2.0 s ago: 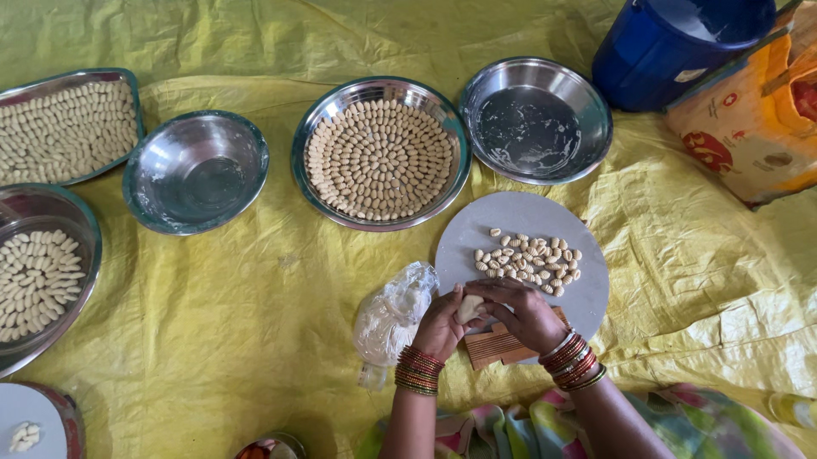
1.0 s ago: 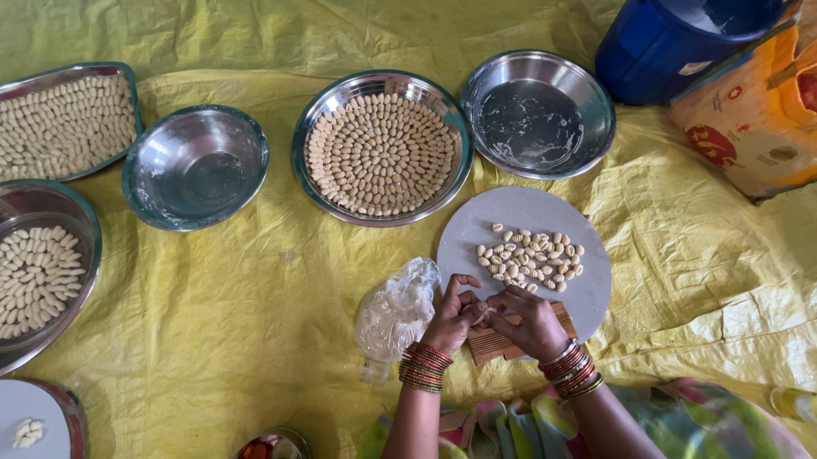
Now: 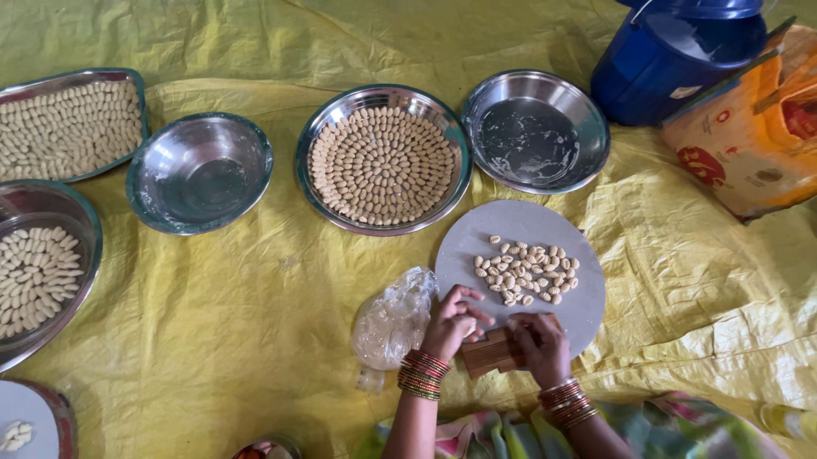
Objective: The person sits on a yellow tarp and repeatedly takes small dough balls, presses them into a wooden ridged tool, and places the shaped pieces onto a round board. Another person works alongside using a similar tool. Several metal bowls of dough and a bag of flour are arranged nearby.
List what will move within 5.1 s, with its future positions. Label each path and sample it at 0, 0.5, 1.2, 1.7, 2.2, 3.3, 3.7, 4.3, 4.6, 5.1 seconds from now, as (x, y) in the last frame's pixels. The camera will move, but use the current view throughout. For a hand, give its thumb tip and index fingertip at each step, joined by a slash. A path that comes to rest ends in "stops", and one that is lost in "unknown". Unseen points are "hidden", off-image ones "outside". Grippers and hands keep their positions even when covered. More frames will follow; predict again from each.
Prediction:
ridged wooden shaping board: (506, 351) (506, 358) (513, 345) (514, 331) (514, 331) (521, 370) (512, 375) (508, 374) (510, 378) (513, 372)
small dough piece: hidden hidden (557, 321) (639, 340) (613, 345) (545, 356) (521, 360) (531, 358) (537, 356) (559, 348)
left hand: (468, 322)/(479, 301) (442, 308)/(441, 326) (464, 368)/(465, 343) (448, 365)/(455, 358) (457, 360)/(452, 351) (507, 394)/(502, 396) (492, 396)/(490, 402) (480, 382)/(487, 389) stops
right hand: (516, 327)/(517, 318) (531, 326)/(522, 314) (561, 323)/(551, 318) (664, 335)/(638, 336) (615, 343)/(604, 330) (549, 362)/(547, 355) (523, 358)/(518, 352) (534, 361)/(531, 357) (541, 356)/(539, 350) (562, 350)/(556, 343)

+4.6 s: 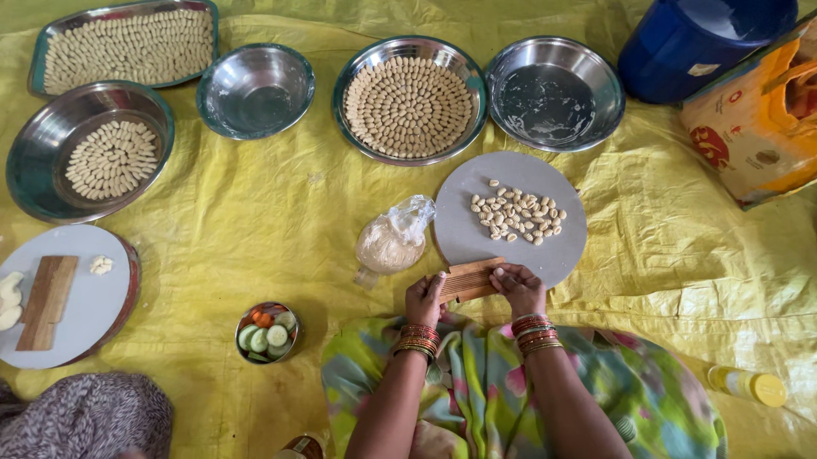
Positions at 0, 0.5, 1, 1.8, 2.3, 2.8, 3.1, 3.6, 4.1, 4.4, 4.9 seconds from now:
small dough piece: (499, 272) (521, 270) (473, 275) (476, 274) (483, 272) (488, 272) (488, 273) (483, 268) (491, 269) (490, 268) (509, 267)
right hand: (501, 272)/(501, 267) (523, 271)/(520, 266) (473, 276)/(471, 269) (477, 274)/(480, 268) (489, 273)/(490, 267) (492, 271)/(496, 271) (492, 272)/(501, 274) (483, 271)/(494, 262) (505, 268)/(504, 259) (482, 274)/(487, 260) (521, 261)/(513, 264)

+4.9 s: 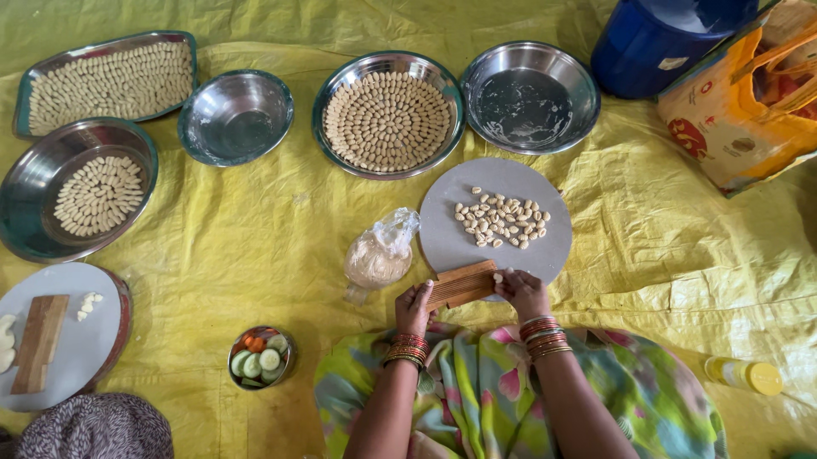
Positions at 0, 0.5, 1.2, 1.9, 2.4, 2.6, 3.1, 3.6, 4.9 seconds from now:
small dough piece: (498, 277) (507, 276) (519, 274) (469, 285) (473, 283) (476, 283) (483, 281) (489, 280) (483, 276)
right hand: (509, 270)/(502, 273) (509, 275)/(506, 271) (519, 275)/(511, 281) (471, 286)/(470, 280) (478, 283)/(478, 276) (479, 283)/(481, 276) (486, 280)/(488, 275) (494, 279)/(495, 276) (484, 279)/(494, 265)

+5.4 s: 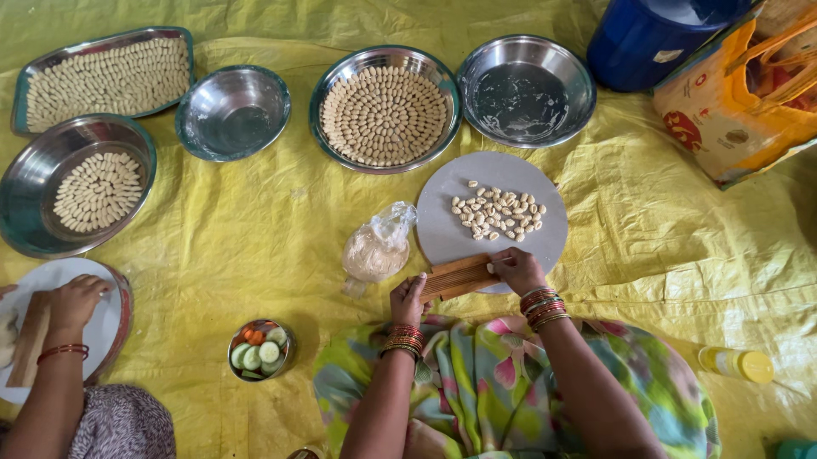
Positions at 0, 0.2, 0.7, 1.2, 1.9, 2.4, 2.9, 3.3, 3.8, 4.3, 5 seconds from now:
ridged wooden shaping board: (457, 278) (457, 277) (458, 274) (461, 264) (474, 268) stops
left hand: (421, 273)/(426, 283) (422, 273)/(427, 282) (419, 273)/(424, 282) (420, 276)/(422, 279) (414, 283)/(418, 277) (420, 272)/(443, 266) (442, 282)/(456, 272) (450, 288)/(446, 266) (450, 291)/(438, 263) (410, 273)/(421, 276) (443, 283)/(445, 295)
right hand: (494, 266)/(496, 260) (485, 269)/(495, 263) (510, 256)/(508, 253) (510, 253)/(511, 243) (471, 288)/(474, 273) (442, 311)/(437, 296) (456, 300)/(451, 293) (459, 293)/(457, 287) (479, 279)/(476, 274) (524, 272)/(518, 263) (504, 271)/(500, 270)

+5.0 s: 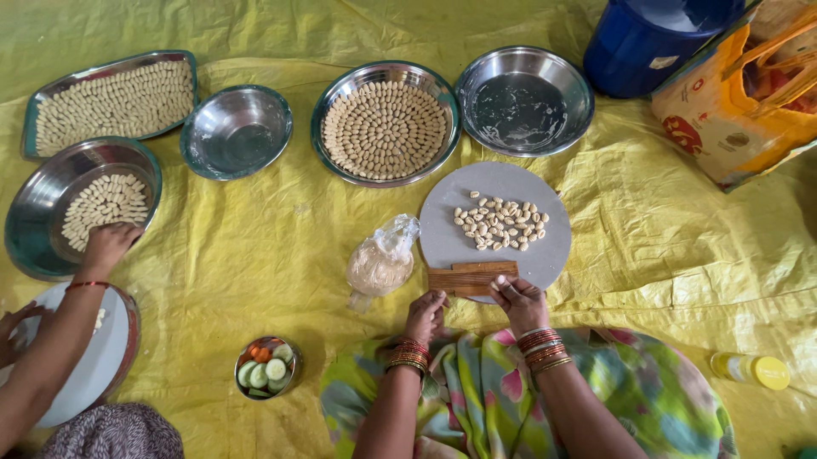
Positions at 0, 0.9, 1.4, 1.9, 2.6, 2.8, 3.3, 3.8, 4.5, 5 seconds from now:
small dough piece: (502, 279) (460, 308) (462, 305) (512, 279) (520, 280) (515, 282) (503, 286) (508, 276) (474, 286) (479, 285)
left hand: (442, 293)/(444, 306) (456, 303)/(461, 311) (457, 305)/(456, 309) (432, 301)/(431, 302) (416, 302)/(418, 297) (414, 289)/(414, 288) (436, 288)/(426, 293) (439, 290)/(440, 304) (435, 287)/(428, 309) (434, 287)/(429, 307)
right hand: (503, 280)/(498, 279) (462, 316)/(459, 297) (466, 315)/(471, 302) (515, 283)/(516, 273) (524, 279)/(520, 272) (511, 282)/(509, 276) (504, 287)/(502, 281) (515, 278)/(508, 278) (475, 287)/(475, 283) (481, 287)/(481, 279)

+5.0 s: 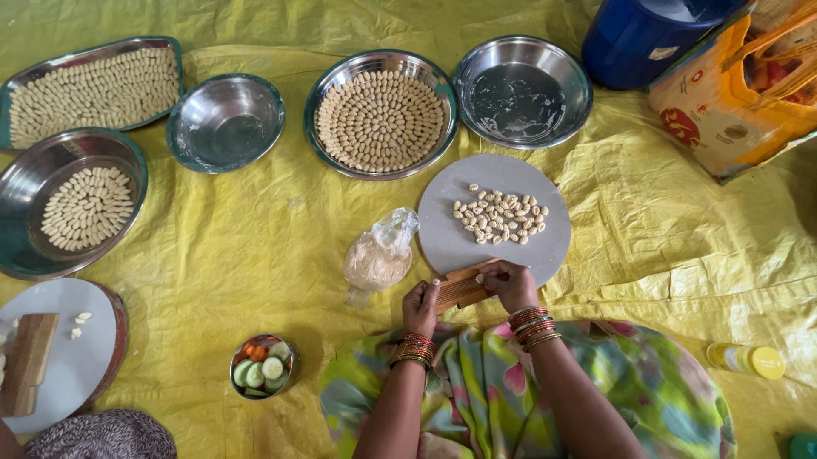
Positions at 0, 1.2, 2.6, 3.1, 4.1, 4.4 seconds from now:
small dough piece: (480, 278) (495, 274) (506, 275) (497, 281) (506, 281) (512, 279)
right hand: (482, 280)/(482, 272) (502, 273)/(503, 271) (516, 274)/(513, 266) (506, 280)/(507, 278) (514, 280)/(511, 276) (518, 277)/(513, 273)

